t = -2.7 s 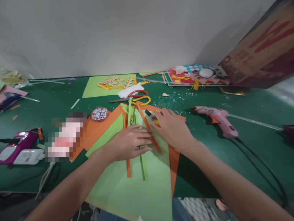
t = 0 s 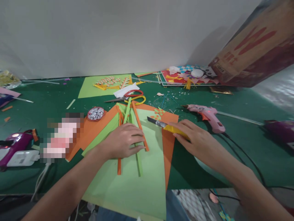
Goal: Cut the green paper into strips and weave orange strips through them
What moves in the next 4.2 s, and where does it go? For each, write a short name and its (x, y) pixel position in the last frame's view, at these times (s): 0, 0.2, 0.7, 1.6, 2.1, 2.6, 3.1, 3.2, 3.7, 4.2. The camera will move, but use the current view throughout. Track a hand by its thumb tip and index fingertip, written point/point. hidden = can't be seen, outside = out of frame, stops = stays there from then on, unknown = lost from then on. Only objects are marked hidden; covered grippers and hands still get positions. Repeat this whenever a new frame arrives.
yellow utility knife: (171, 128) (174, 141) (182, 140) (182, 149) (184, 157) (183, 155) (176, 166) (174, 166) (176, 167) (177, 167)
small green and orange woven piece: (157, 117) (154, 133) (160, 128) (169, 119) stops
left hand: (145, 146)/(145, 143) (144, 144)/(145, 142) (146, 140)/(145, 138) (146, 140)/(144, 140) (148, 141)/(143, 141) stops
right hand: (176, 132)/(166, 125) (182, 144)/(166, 139) (191, 145)/(177, 135) (194, 157)/(174, 153) (191, 162)/(170, 159) (188, 161)/(169, 157) (180, 171)/(162, 161) stops

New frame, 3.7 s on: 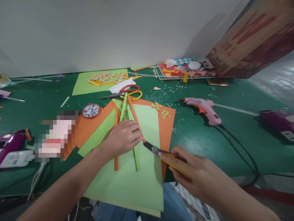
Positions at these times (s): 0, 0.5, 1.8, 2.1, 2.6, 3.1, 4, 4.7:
yellow utility knife: (171, 160) (172, 160) (171, 159) (171, 159) (171, 161) (170, 159) (169, 157) (168, 151)
left hand: (144, 136)/(139, 139) (144, 135)/(141, 137) (144, 135)/(139, 138) (144, 135)/(139, 138) (143, 139)/(142, 141) (143, 139)/(142, 142) stops
right hand: (175, 163)/(158, 154) (175, 164)/(157, 154) (173, 163)/(158, 152) (174, 163)/(158, 152) (174, 164)/(158, 154) (174, 162)/(158, 153) (172, 161)/(157, 151) (170, 153)/(156, 146)

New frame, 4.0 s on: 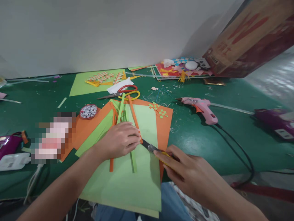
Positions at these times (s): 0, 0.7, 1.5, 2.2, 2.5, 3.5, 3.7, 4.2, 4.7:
yellow utility knife: (166, 158) (165, 152) (161, 145) (163, 148) (162, 146) (162, 147) (162, 148) (160, 141) (160, 141)
orange paper strip: (135, 120) (136, 120) (136, 120) (137, 123) (137, 124) (137, 128) (137, 129) (137, 129) (139, 134)
left hand: (140, 141)/(141, 141) (141, 141)/(142, 142) (142, 142)/(139, 145) (145, 142)/(139, 130) (144, 142)/(139, 130) (145, 140)/(139, 136) (145, 141)/(138, 127) (143, 141)/(138, 125) (145, 141)/(138, 131)
right hand: (169, 161)/(154, 151) (167, 154)/(154, 146) (163, 147)/(151, 140) (165, 151)/(153, 144) (164, 149)/(152, 141) (163, 151)/(151, 143) (163, 152)/(151, 143) (160, 144)/(149, 135) (160, 146)/(148, 137)

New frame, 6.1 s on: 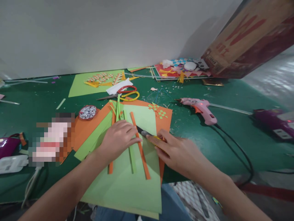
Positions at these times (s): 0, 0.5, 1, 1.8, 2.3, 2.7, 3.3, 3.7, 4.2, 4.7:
yellow utility knife: (158, 141) (156, 138) (152, 132) (154, 135) (151, 130) (151, 127) (159, 125) stops
orange paper strip: (140, 145) (140, 146) (140, 147) (141, 152) (142, 152) (141, 151) (140, 149) (134, 130) (132, 127) (132, 127)
green paper strip: (131, 150) (131, 150) (131, 150) (131, 150) (131, 150) (131, 150) (131, 150) (131, 150) (128, 147) (124, 140)
left hand: (144, 141)/(136, 134) (142, 143)/(134, 124) (142, 143)/(134, 124) (142, 142)/(133, 125) (141, 141)/(133, 124) (141, 142)/(133, 124) (129, 124)/(130, 121) (123, 122)/(123, 124) (124, 125)/(125, 128) (119, 120)/(123, 117)
right hand: (158, 144)/(147, 135) (157, 142)/(146, 135) (153, 136)/(145, 128) (154, 140)/(145, 132) (152, 133)/(142, 125) (151, 130)/(143, 122) (144, 178)/(138, 152) (134, 152)/(133, 138) (130, 147)/(130, 139) (126, 169)/(125, 156)

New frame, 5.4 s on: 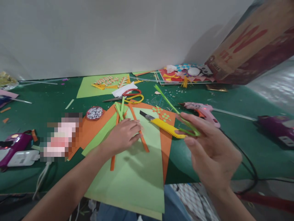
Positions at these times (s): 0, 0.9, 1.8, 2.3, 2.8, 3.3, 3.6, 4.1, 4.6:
yellow utility knife: (164, 126) (164, 126) (164, 126) (162, 125) (173, 149) (177, 168) (177, 165) (175, 165) (170, 175)
orange paper strip: (139, 128) (128, 129) (129, 131) (130, 126) stops
green paper strip: (177, 112) (141, 128) stops
left hand: (142, 134)/(143, 131) (136, 130)/(141, 129) (139, 131)/(139, 129) (141, 139)/(138, 133) (144, 140)/(140, 139) (143, 148)/(141, 140) (145, 147)/(140, 146) stops
right hand: (185, 137)/(193, 119) (146, 145)/(140, 140) (146, 147)/(139, 139) (166, 130)/(152, 123) (183, 157)/(166, 150) (184, 173)/(164, 167) (180, 172)/(162, 165) (180, 172)/(162, 164) (176, 185)/(156, 170)

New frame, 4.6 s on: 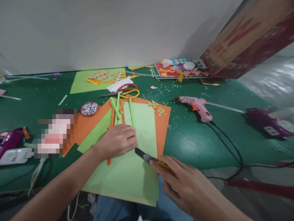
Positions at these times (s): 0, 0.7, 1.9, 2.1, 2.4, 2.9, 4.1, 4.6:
yellow utility knife: (162, 166) (163, 164) (163, 162) (162, 162) (162, 161) (161, 161) (161, 156) (160, 154)
right hand: (168, 175)/(149, 162) (168, 171)/(150, 160) (166, 168)/(151, 159) (167, 169)/(151, 159) (166, 169)/(150, 159) (164, 168)/(149, 157) (162, 163)/(149, 153) (162, 161)/(149, 151)

